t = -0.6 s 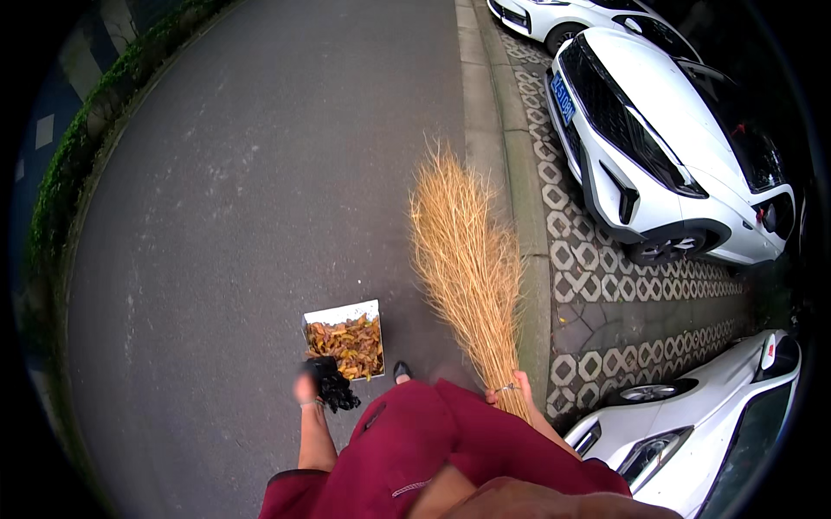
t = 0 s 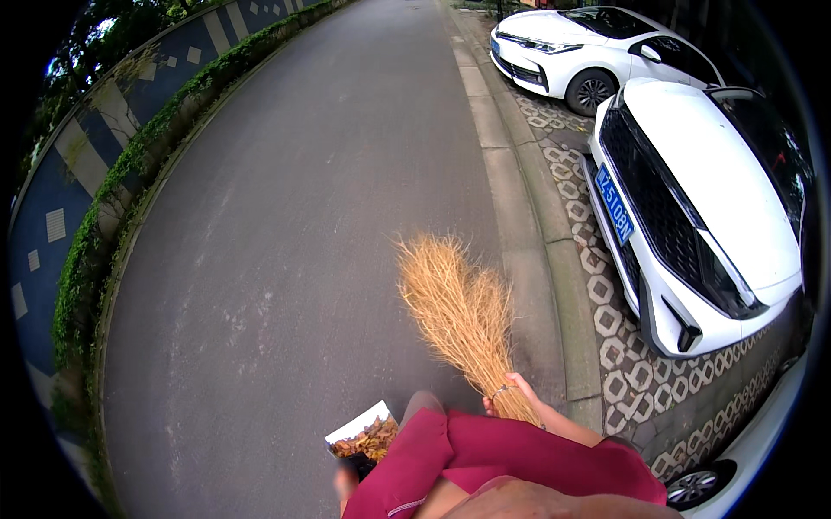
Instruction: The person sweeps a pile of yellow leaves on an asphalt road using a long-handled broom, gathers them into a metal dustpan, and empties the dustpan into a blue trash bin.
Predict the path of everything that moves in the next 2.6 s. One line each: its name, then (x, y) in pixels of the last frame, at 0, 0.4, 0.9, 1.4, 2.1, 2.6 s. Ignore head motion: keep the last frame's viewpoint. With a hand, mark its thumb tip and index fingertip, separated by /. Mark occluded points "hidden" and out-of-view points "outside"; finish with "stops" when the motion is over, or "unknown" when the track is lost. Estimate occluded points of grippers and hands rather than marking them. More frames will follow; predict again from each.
straw broom: (464, 324) (426, 204) (428, 115) (416, 68) (417, 47) (419, 33)
metal dustpan with leaves: (364, 436) (351, 327) (358, 188) (371, 125) (374, 99) (377, 84)
left hand: (345, 462)/(349, 465) (326, 346)/(331, 348) (331, 199)/(337, 202) (349, 127)/(355, 131) (361, 101)/(362, 104) (363, 86)/(364, 87)
right hand: (509, 378)/(487, 394) (463, 241)/(443, 251) (446, 132)/(434, 142) (430, 77)/(420, 84) (428, 52)/(419, 55) (423, 36)/(417, 40)

